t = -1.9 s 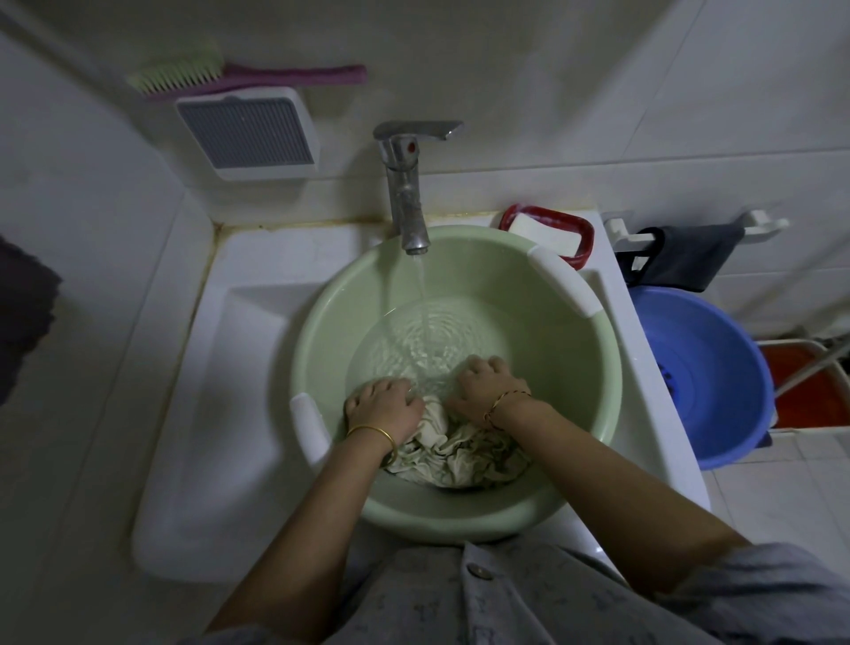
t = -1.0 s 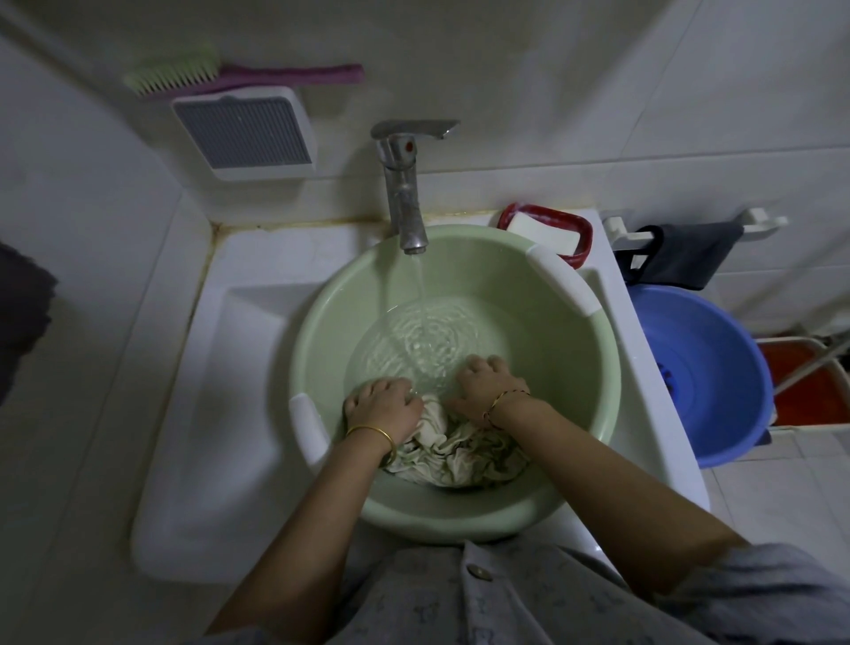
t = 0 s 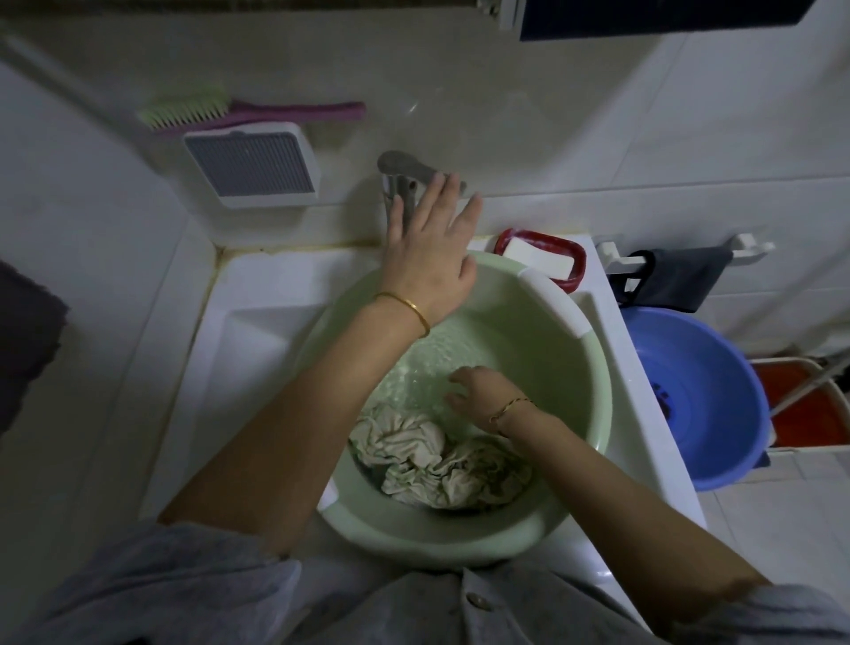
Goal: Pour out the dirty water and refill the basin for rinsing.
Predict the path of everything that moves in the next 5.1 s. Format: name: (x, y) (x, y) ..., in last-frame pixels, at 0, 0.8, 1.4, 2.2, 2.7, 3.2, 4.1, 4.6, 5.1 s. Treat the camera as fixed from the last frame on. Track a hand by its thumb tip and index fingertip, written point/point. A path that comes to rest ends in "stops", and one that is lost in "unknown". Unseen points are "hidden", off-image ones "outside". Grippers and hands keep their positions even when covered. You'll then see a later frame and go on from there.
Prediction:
cream patterned shirt with dark collar: (440, 464) (442, 409) (431, 414) (435, 399) (417, 409) (450, 411) (446, 389) (419, 377) (447, 409)
left hand: (467, 256)/(476, 197) (417, 374)/(397, 352) (408, 358)/(400, 357) (434, 417)/(403, 358) (399, 363)/(414, 361) (414, 369)/(433, 383) (418, 404)/(417, 391) (372, 297)/(370, 301) (432, 410)/(435, 386)
right hand: (442, 396)/(450, 378) (482, 352)/(499, 336) (444, 361)/(455, 349) (432, 383)/(458, 327) (429, 379)/(434, 359) (440, 337)/(450, 341) (499, 343)/(488, 346) (530, 310)/(531, 285) (470, 406)/(492, 371)

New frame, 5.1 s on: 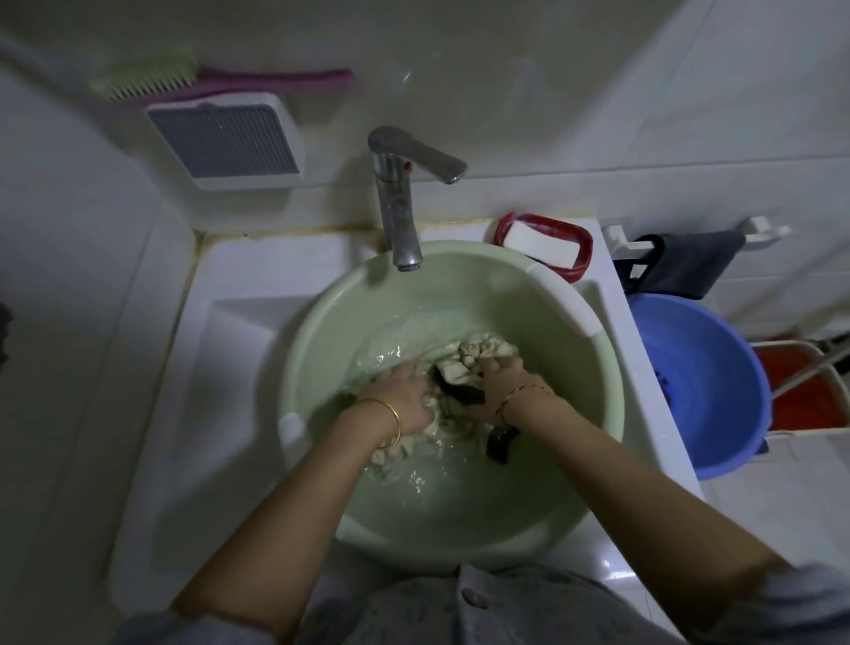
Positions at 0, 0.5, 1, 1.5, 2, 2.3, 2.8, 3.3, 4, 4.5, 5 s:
cream patterned shirt with dark collar: (445, 403) (417, 429) (408, 405) (419, 365) (420, 408) (431, 409) (433, 418) (440, 404) (437, 427) (424, 425) (441, 428)
left hand: (429, 406)/(432, 379) (438, 379)/(419, 326) (419, 326)/(396, 294) (367, 314)/(356, 300) (379, 360)/(373, 320) (422, 374)/(406, 336) (421, 392)/(403, 353) (401, 315)/(439, 327) (403, 384)/(406, 363) (388, 332)/(412, 334) (428, 348)/(440, 365)
right hand: (469, 401)/(492, 363) (446, 319)/(444, 331) (460, 354)/(456, 344) (495, 270)/(482, 276) (456, 318)/(465, 298) (456, 352)/(459, 307) (441, 382)/(436, 336) (394, 342)/(413, 372) (438, 375)/(441, 341) (398, 344)/(418, 369) (437, 317)/(449, 333)

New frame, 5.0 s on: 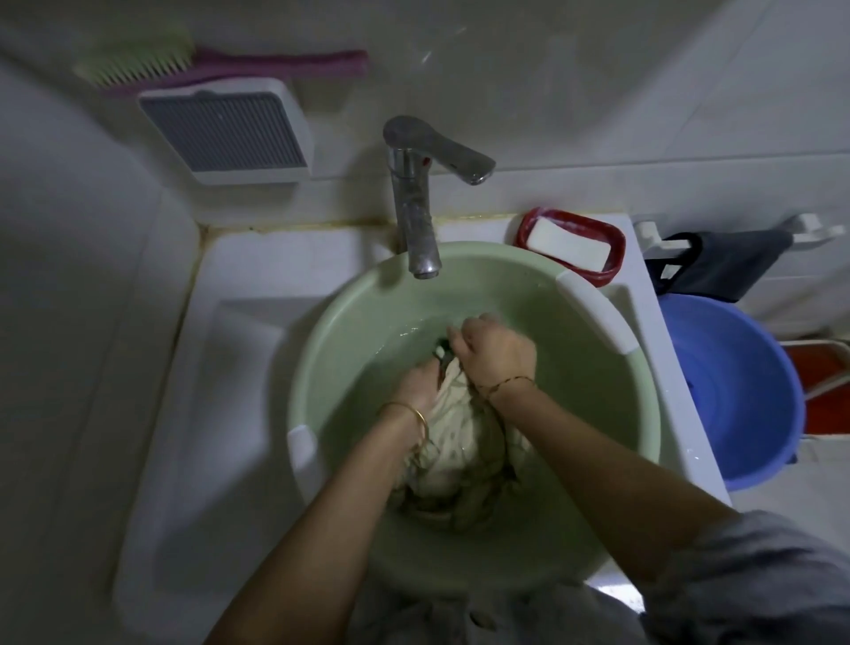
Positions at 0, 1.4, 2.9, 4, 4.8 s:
cream patterned shirt with dark collar: (456, 442) (450, 437) (462, 432) (475, 446) (459, 437)
left hand: (443, 356)/(455, 374) (454, 341)/(469, 356) (394, 329)/(392, 306) (416, 417)/(414, 374) (421, 344)/(422, 358)
right hand: (453, 323)/(465, 339) (466, 318)/(469, 350) (522, 387)/(514, 387) (450, 386)/(443, 342) (462, 332)/(475, 339)

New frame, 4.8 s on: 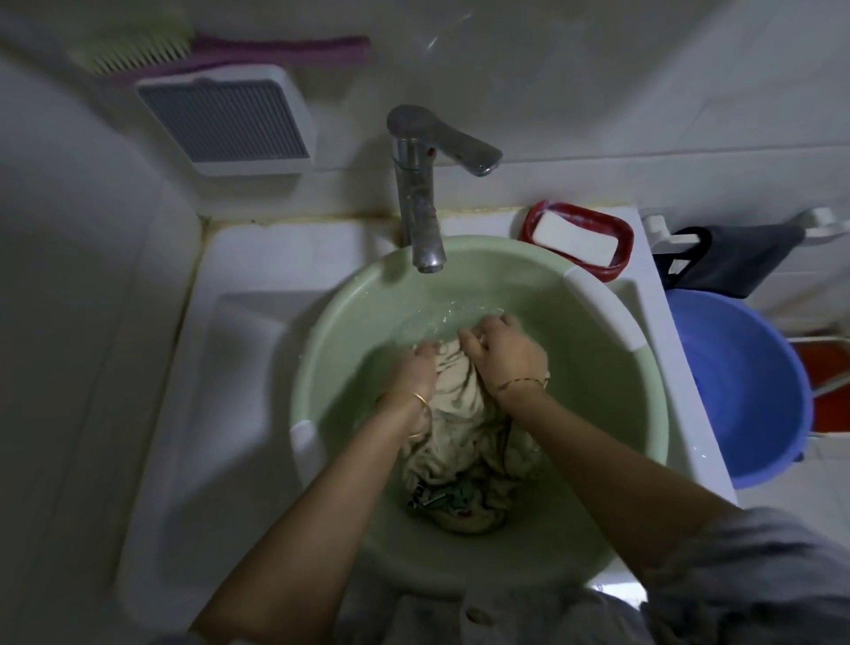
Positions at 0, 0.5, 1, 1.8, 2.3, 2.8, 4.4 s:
cream patterned shirt with dark collar: (462, 432) (458, 440) (460, 434) (458, 421) (456, 440) (447, 445) (455, 459)
left hand: (424, 338)/(425, 353) (449, 407)/(413, 374) (433, 402)/(417, 348) (431, 342)/(419, 352) (426, 379)/(406, 338) (408, 325)/(431, 336) (423, 365)/(443, 369)
right hand: (465, 327)/(479, 334) (460, 367)/(465, 334) (480, 367)/(505, 335) (484, 335)/(497, 323) (454, 374)/(451, 331) (392, 357)/(409, 379) (412, 344)/(420, 364)

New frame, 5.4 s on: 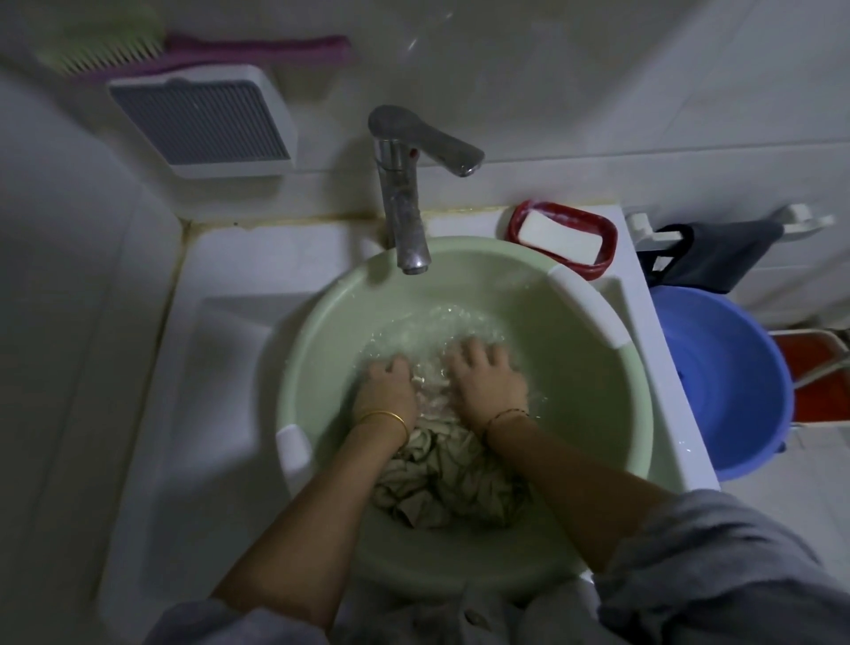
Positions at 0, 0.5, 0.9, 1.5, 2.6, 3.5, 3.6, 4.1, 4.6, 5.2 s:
cream patterned shirt with dark collar: (445, 452) (437, 451) (452, 402) (442, 399) (443, 390) (440, 417) (455, 419) (450, 400) (446, 428) (484, 369)
left hand: (409, 379)/(401, 369) (414, 341)/(440, 353) (430, 344)/(391, 310) (424, 403)/(406, 354) (438, 392)/(413, 330) (422, 353)/(444, 360) (442, 349)/(464, 368) (447, 459)/(443, 351) (433, 413)/(440, 360) (483, 358)/(495, 312)
right hand: (453, 385)/(452, 349) (402, 347)/(415, 372) (461, 340)/(484, 301) (456, 394)/(483, 339) (452, 348)/(476, 313) (407, 333)/(421, 358) (444, 324)/(456, 348) (470, 447)/(475, 348) (456, 466)/(454, 402) (461, 452)/(498, 326)

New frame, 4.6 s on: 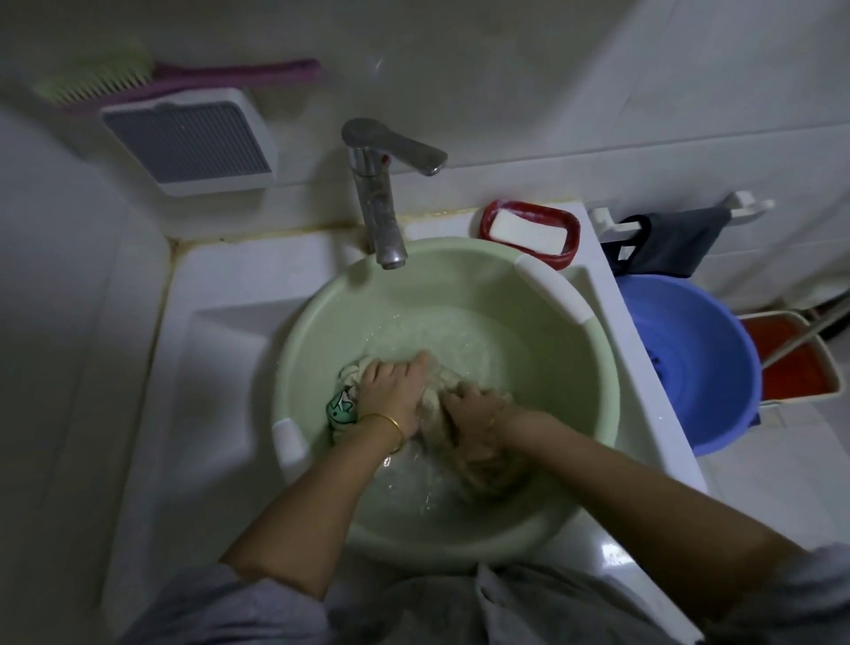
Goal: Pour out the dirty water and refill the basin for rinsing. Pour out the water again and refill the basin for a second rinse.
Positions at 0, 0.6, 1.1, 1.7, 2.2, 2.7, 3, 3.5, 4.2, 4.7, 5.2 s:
light green plastic basin: (446, 402) (446, 402) (446, 402) (450, 418) (474, 415) (578, 425) (637, 436) (684, 458) (610, 426) (442, 408) (455, 408)
cream patterned shirt with dark collar: (436, 419) (466, 355) (480, 363) (440, 406) (471, 406) (511, 422) (506, 422) (519, 442) (518, 422) (463, 427) (443, 475)
left hand: (423, 406)/(426, 356) (461, 338)/(469, 297) (477, 338)/(491, 299) (384, 350)/(416, 295) (403, 358)/(452, 314) (438, 359)/(489, 319) (427, 337)/(487, 310) (446, 326)/(502, 299) (443, 310)/(496, 276) (443, 391)/(441, 358) (455, 297)/(454, 302)
right hand: (447, 453)/(442, 395) (449, 434)/(477, 315) (464, 366)/(468, 337) (581, 328)/(560, 285) (592, 330)/(600, 271) (644, 284)/(660, 206) (658, 271)/(665, 180) (664, 289)/(665, 180) (683, 287)/(707, 193) (598, 346)/(605, 311) (583, 330)/(571, 287)

